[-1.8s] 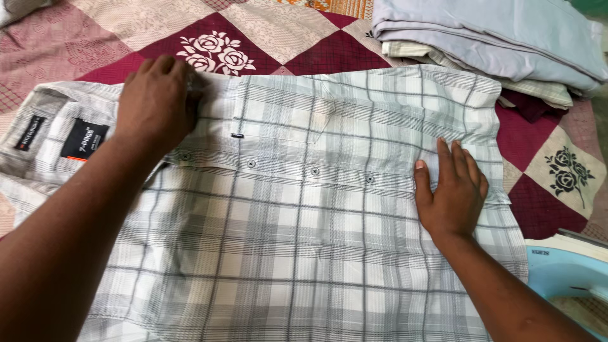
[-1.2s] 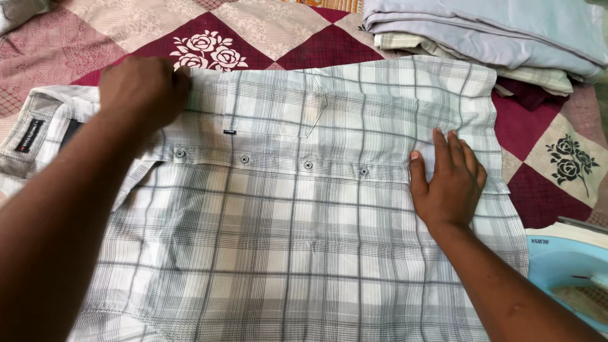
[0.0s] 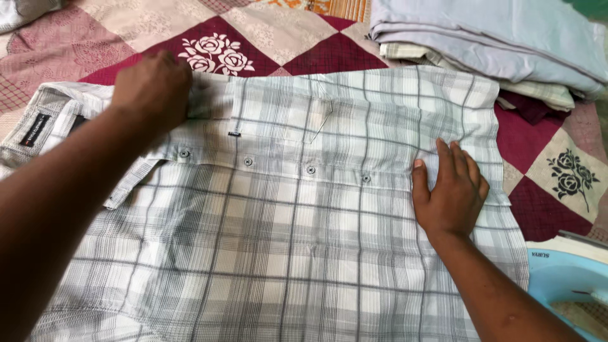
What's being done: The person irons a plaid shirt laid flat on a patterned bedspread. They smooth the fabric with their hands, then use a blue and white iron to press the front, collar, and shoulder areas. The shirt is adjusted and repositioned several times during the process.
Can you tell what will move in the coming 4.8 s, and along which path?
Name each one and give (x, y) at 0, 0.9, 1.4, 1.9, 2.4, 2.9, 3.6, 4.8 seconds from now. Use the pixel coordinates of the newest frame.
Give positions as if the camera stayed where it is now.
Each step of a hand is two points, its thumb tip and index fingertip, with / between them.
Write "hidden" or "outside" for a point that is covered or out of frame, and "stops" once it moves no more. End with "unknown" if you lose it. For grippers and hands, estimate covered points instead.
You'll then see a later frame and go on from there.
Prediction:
left hand: (172, 90)/(171, 84) (165, 55)/(147, 33) (139, 60)/(125, 42) (124, 59)/(109, 52) (194, 100)/(169, 79) (196, 87)/(151, 59) (201, 142)/(153, 107) (163, 178)/(134, 151)

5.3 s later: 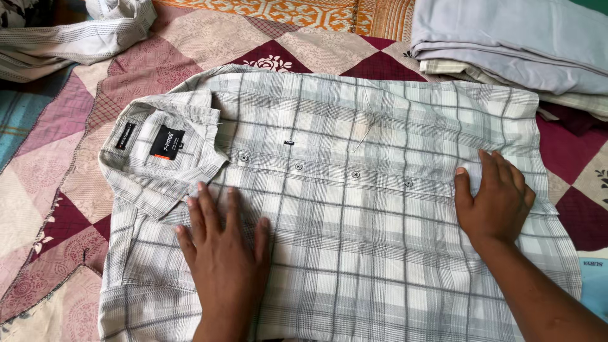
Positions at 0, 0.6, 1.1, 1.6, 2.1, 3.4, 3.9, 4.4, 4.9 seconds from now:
left hand: (262, 218)/(225, 189) (353, 252)/(314, 213) (377, 258)/(327, 215) (386, 335)/(381, 341) (396, 341)/(390, 339) outside outside (380, 298)/(371, 311) (379, 314)/(379, 296)
right hand: (461, 172)/(484, 156) (457, 173)/(483, 155) (454, 172)/(484, 157) (453, 175)/(483, 155) (454, 176)/(483, 158) (408, 291)/(399, 310) (405, 311)/(404, 321) outside/(417, 328) (397, 318)/(399, 289)

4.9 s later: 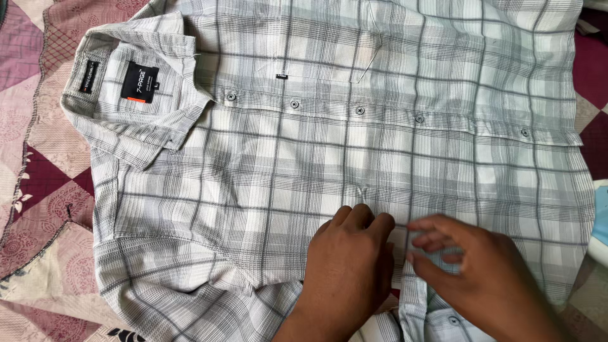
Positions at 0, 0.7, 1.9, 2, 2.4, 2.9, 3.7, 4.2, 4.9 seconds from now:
blue and white iron: (601, 220) (601, 220) (601, 220) (601, 220) (601, 220) (601, 220) (601, 220) outside (520, 169)
left hand: (385, 255)/(386, 238) (393, 243)/(358, 174) (425, 238)/(391, 179) (432, 250)/(408, 198) (506, 299)/(500, 284) (513, 314)/(510, 286) (542, 295)/(527, 275) (493, 265)/(495, 219) (424, 225)/(409, 185)
right hand: (403, 257)/(407, 228) (429, 214)/(465, 177) (471, 233)/(477, 216) (466, 236)/(468, 219) (509, 268)/(506, 258) (517, 292)/(517, 270) (556, 309)/(591, 297) outside (507, 135)/(510, 142)

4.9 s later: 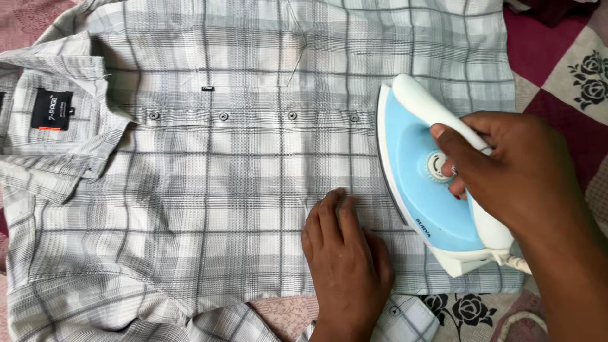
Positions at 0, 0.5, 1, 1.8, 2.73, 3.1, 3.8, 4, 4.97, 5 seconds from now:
blue and white iron: (445, 173) (464, 235) (494, 237) (565, 286) (496, 94) (507, 86) (458, 109) (450, 81) (435, 114) (436, 110)
left hand: (368, 235)/(350, 196) (370, 229)/(351, 177) unknown
right hand: (434, 137)/(443, 143) (464, 206)/(474, 161) (482, 185)/(499, 147) (508, 224)/(531, 185) (478, 58)/(489, 26) (483, 49)/(488, 16) (443, 65)/(449, 27) (435, 39)/(440, 0) (424, 77)/(428, 35) (424, 73)/(429, 31)

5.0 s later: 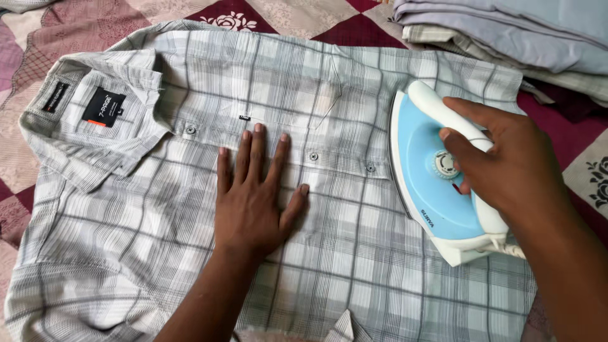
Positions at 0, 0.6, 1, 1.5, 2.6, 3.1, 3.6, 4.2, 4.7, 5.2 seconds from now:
blue and white iron: (447, 172) (434, 193) (419, 166) (415, 155) (438, 198) (468, 176) (382, 172) (395, 198) (388, 224) (381, 231)
left hand: (305, 184)/(280, 128) (299, 186)/(275, 132) (298, 184)/(272, 129) (298, 183)/(273, 129) (268, 162)/(223, 117) (271, 159)/(229, 113) (264, 160)/(214, 117) (250, 160)/(204, 122) (241, 155)/(201, 117) (244, 152)/(207, 113)
right hand: (441, 138)/(449, 103) (423, 163)/(417, 122) (409, 136)/(400, 98) (402, 121)/(396, 88) (447, 152)/(463, 121) (467, 140)/(466, 106) (355, 143)/(353, 107) (378, 166)/(375, 127) (369, 198)/(373, 158) (363, 202)/(363, 163)

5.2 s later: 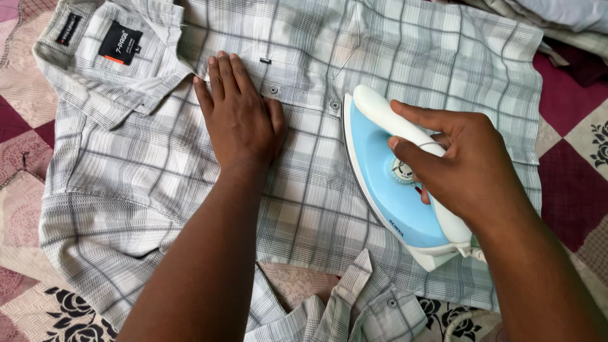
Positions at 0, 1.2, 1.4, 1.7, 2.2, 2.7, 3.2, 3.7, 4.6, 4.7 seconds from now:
blue and white iron: (407, 177) (454, 224) (462, 222) (482, 249) (507, 249) (434, 222) (358, 176) (281, 152) (337, 226) (324, 227)
left hand: (265, 100)/(228, 55) (364, 195)/(331, 150) (371, 196)/(338, 150) (373, 194)/(340, 147) (380, 197)/(355, 148) (306, 173)/(268, 136) (240, 160)/(196, 130) (162, 157)/(120, 139) (140, 177)/(103, 137) (119, 172)/(96, 136)
right hand: (393, 148)/(393, 111) (452, 190)/(471, 152) (464, 187)/(483, 152) (494, 224)/(512, 189) (518, 221)/(535, 187) (427, 218)/(425, 175) (348, 176)/(330, 136) (262, 147)/(244, 112) (335, 234)/(320, 204) (323, 238)/(309, 207)

